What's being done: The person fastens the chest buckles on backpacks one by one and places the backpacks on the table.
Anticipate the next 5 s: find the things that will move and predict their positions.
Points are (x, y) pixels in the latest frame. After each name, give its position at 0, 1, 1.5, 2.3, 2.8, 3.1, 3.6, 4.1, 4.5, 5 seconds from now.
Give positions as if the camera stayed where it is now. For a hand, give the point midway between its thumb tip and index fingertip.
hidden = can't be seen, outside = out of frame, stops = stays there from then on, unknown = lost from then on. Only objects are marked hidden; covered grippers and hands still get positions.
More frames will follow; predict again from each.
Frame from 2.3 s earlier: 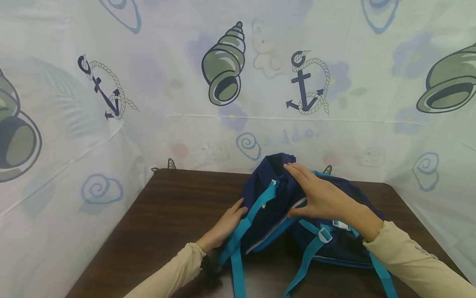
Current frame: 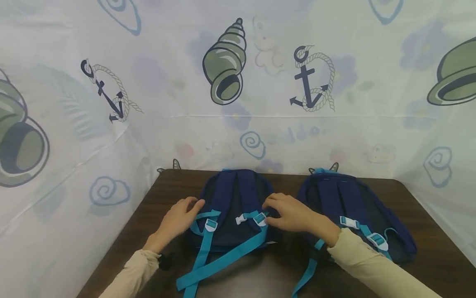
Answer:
left hand: (195, 201) (177, 226) (178, 222) (186, 192) (205, 184) (220, 198) (227, 208) (228, 209) stops
right hand: (258, 217) (239, 217) (241, 214) (243, 209) (243, 208) (243, 210) (242, 211) stops

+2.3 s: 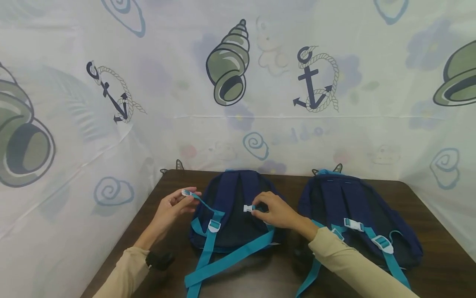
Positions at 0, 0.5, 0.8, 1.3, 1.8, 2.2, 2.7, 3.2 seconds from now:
left hand: (189, 192) (208, 185) (223, 199) (230, 209) (231, 210) (231, 213) (234, 212) (235, 215)

